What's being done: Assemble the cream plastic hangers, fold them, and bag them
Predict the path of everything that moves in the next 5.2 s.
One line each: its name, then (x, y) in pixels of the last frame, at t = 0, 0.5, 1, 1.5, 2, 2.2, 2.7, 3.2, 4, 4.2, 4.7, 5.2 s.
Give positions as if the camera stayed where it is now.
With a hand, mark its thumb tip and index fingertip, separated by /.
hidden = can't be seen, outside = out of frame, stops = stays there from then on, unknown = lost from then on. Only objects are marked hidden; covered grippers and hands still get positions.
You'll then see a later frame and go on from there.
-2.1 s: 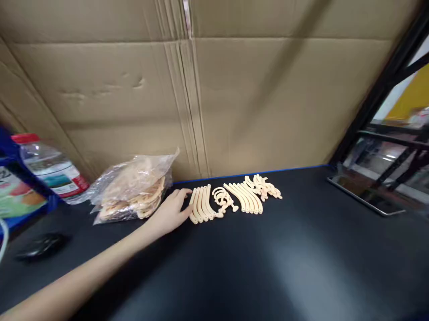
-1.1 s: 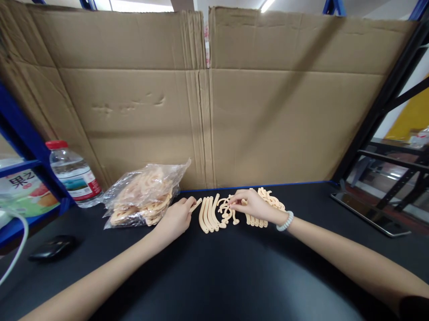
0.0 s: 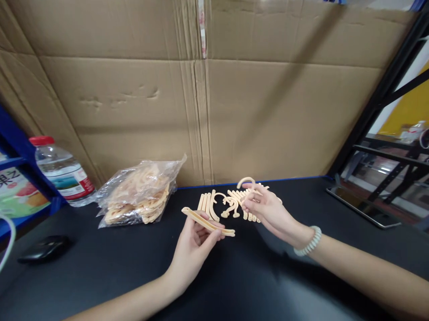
cream plastic hanger arm: (207, 224) (205, 237) (209, 242) (207, 231) (197, 232) (197, 231) (191, 238) (191, 234) (191, 233) (193, 235) (197, 232) (198, 231)
cream plastic hanger hook: (249, 186) (244, 217) (243, 216) (244, 222) (242, 222) (240, 219) (230, 224) (228, 221) (227, 222) (228, 225) (222, 230) (226, 225)
cream plastic hanger arm: (241, 206) (241, 206) (241, 206) (241, 206) (241, 206) (240, 200) (242, 189) (236, 209) (241, 211) (244, 193) (244, 210) (239, 218)
left hand: (221, 229)/(210, 222) (224, 236)/(221, 236) (227, 241)/(224, 244) (229, 238)/(219, 235) (231, 238)/(230, 237) (231, 237)/(230, 235) (230, 239)/(224, 237) (229, 234)/(224, 233) (229, 234)/(224, 233) (230, 237)/(225, 234) (231, 242)/(223, 239) (231, 240)/(222, 240)
right hand: (241, 201)/(241, 198) (237, 235)/(237, 234) (235, 234)/(238, 236) (233, 240)/(239, 241) (245, 219)/(241, 219) (246, 217)/(241, 219) (255, 194)/(250, 197) (245, 212)/(241, 212) (249, 207)/(242, 211) (246, 206)/(250, 209) (235, 229)/(232, 225) (231, 237)/(234, 237)

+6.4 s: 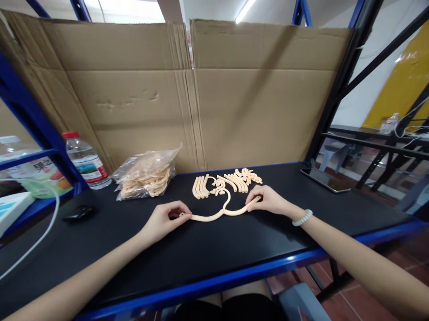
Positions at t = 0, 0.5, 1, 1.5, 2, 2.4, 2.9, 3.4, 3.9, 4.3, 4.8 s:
cream plastic hanger arm: (194, 188) (194, 188) (194, 188) (194, 188) (194, 188) (194, 188) (195, 187) (194, 188) (188, 189) (188, 183) (200, 218)
cream plastic hanger hook: (220, 183) (220, 183) (220, 183) (220, 183) (220, 183) (220, 183) (220, 183) (217, 184) (214, 171) (234, 184) (235, 190)
left hand: (193, 216)/(189, 216) (191, 222)/(190, 223) (192, 221)/(192, 221) (189, 218)/(190, 220) (188, 217)/(189, 217) (188, 205)/(189, 200) (196, 188)/(194, 185) (195, 187)/(194, 184) (192, 188)/(191, 183) (193, 184)/(192, 180) (210, 215)/(199, 217)
right hand: (245, 210)/(247, 206) (243, 212)/(247, 210) (244, 212)/(247, 209) (247, 208)/(248, 203) (248, 195)/(251, 198) (247, 185)/(250, 192) (216, 176)/(217, 174) (214, 183)/(215, 181) (215, 176)/(218, 178) (226, 193)/(232, 192) (228, 202)/(228, 203)

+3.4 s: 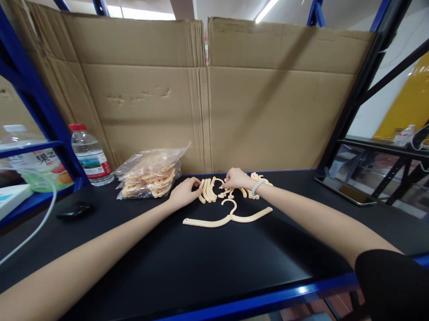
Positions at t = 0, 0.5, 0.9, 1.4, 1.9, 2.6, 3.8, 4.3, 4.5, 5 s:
cream plastic hanger arm: (200, 191) (194, 192) (195, 184) (210, 221) (210, 226) (209, 224) (200, 215) stops
cream plastic hanger hook: (225, 187) (223, 173) (247, 188) (250, 194) (243, 201) (246, 203) (230, 198) (231, 198) (231, 199) (231, 202)
cream plastic hanger arm: (242, 191) (242, 191) (242, 191) (242, 191) (242, 191) (242, 191) (237, 186) (233, 189) (234, 182) (248, 193)
left hand: (202, 189)/(200, 186) (199, 190)/(197, 184) (201, 185)/(200, 181) (221, 221)/(209, 223) (222, 225)/(211, 228) (224, 222)/(211, 226) (227, 220)/(225, 215) (228, 223)/(225, 216) stops
right hand: (222, 186)/(223, 184) (224, 178)/(227, 181) (239, 197)/(245, 196) (243, 207)/(241, 208) (238, 218)/(240, 221) (238, 218)/(239, 219) (242, 191)/(239, 196) (245, 187)/(244, 185) (244, 194)/(244, 184) (235, 213)/(236, 204)

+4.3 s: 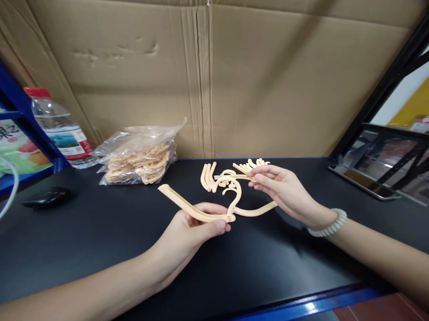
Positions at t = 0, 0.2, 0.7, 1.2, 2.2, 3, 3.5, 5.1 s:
cream plastic hanger arm: (192, 211) (192, 211) (191, 211) (191, 212) (194, 214) (190, 212) (188, 209) (209, 217)
cream plastic hanger hook: (237, 190) (237, 191) (236, 195) (227, 198) (242, 218) (233, 212) (234, 202) (231, 192)
cream plastic hanger arm: (238, 177) (239, 169) (258, 183) (251, 193) (247, 195) (253, 192) (254, 200) (255, 212)
left hand: (233, 224)/(229, 213) (233, 224)/(229, 215) (235, 225)/(229, 216) (235, 229)/(231, 221) (238, 236)/(232, 233) (237, 232)/(232, 227) (232, 225)/(226, 221) (202, 215)/(205, 218)
right hand: (255, 176)/(252, 173) (253, 185)/(253, 172) (242, 210)/(242, 197) (237, 228)/(234, 209) (237, 225)/(231, 210) (236, 225)/(236, 214) (234, 233)/(234, 218) (266, 210)/(268, 209)

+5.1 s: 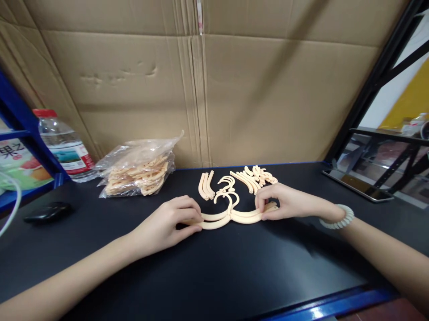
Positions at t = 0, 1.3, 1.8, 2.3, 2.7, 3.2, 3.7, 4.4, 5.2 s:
cream plastic hanger arm: (209, 217) (209, 217) (209, 217) (209, 217) (209, 217) (209, 217) (209, 203) (206, 197) (210, 198)
cream plastic hanger hook: (235, 197) (235, 197) (235, 197) (235, 197) (235, 197) (235, 197) (237, 187) (233, 183) (233, 183)
cream plastic hanger arm: (251, 213) (251, 213) (251, 213) (251, 213) (251, 213) (251, 213) (253, 201) (248, 194) (248, 196)
cream plastic hanger arm: (207, 226) (206, 217) (206, 217) (206, 217) (206, 217) (206, 217) (206, 217) (205, 204) (212, 201)
cream plastic hanger hook: (228, 200) (226, 192) (226, 192) (226, 192) (226, 192) (226, 192) (226, 191) (224, 185) (225, 184)
cream plastic hanger arm: (253, 219) (252, 210) (252, 209) (254, 208) (254, 208) (254, 208) (254, 209) (249, 199) (248, 199)
cream plastic hanger arm: (200, 187) (200, 187) (200, 187) (200, 187) (200, 187) (200, 187) (200, 187) (200, 187) (196, 176)
right hand: (262, 217)/(263, 216) (268, 206)/(262, 210) (266, 205)/(262, 210) (242, 182)/(238, 184) (216, 183)/(217, 180) (223, 169)/(218, 170) (260, 212)/(255, 201) (254, 192)/(249, 187) (216, 166)/(216, 166)

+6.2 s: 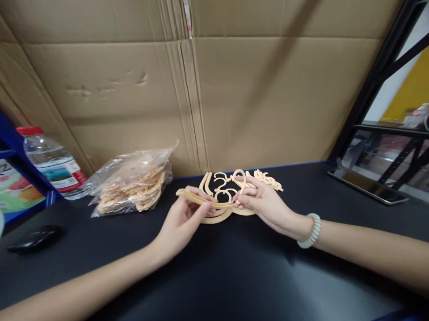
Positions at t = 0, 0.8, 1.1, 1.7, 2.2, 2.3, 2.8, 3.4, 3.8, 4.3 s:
cream plastic hanger arm: (204, 202) (205, 215) (207, 220) (205, 213) (198, 217) (197, 218) stops
cream plastic hanger hook: (241, 180) (237, 194) (236, 196) (242, 195) (216, 206) (216, 204) (217, 203) (218, 202) (217, 203) (216, 205)
cream plastic hanger arm: (242, 186) (242, 186) (242, 186) (242, 186) (242, 186) (242, 186) (240, 183) (240, 183) (243, 176) (239, 188)
left hand: (211, 202)/(206, 202) (211, 222)/(212, 220) (214, 226)/(216, 224) (212, 214)/(207, 211) (229, 226)/(222, 228) stops
right hand: (236, 198)/(236, 183) (234, 208)/(239, 215) (234, 210)/(241, 216) (234, 212)/(237, 217) (243, 192)/(239, 192) (245, 192)/(242, 194) (247, 195)/(241, 200) (251, 190)/(239, 195) (251, 175)/(246, 175) (245, 189)/(248, 186)

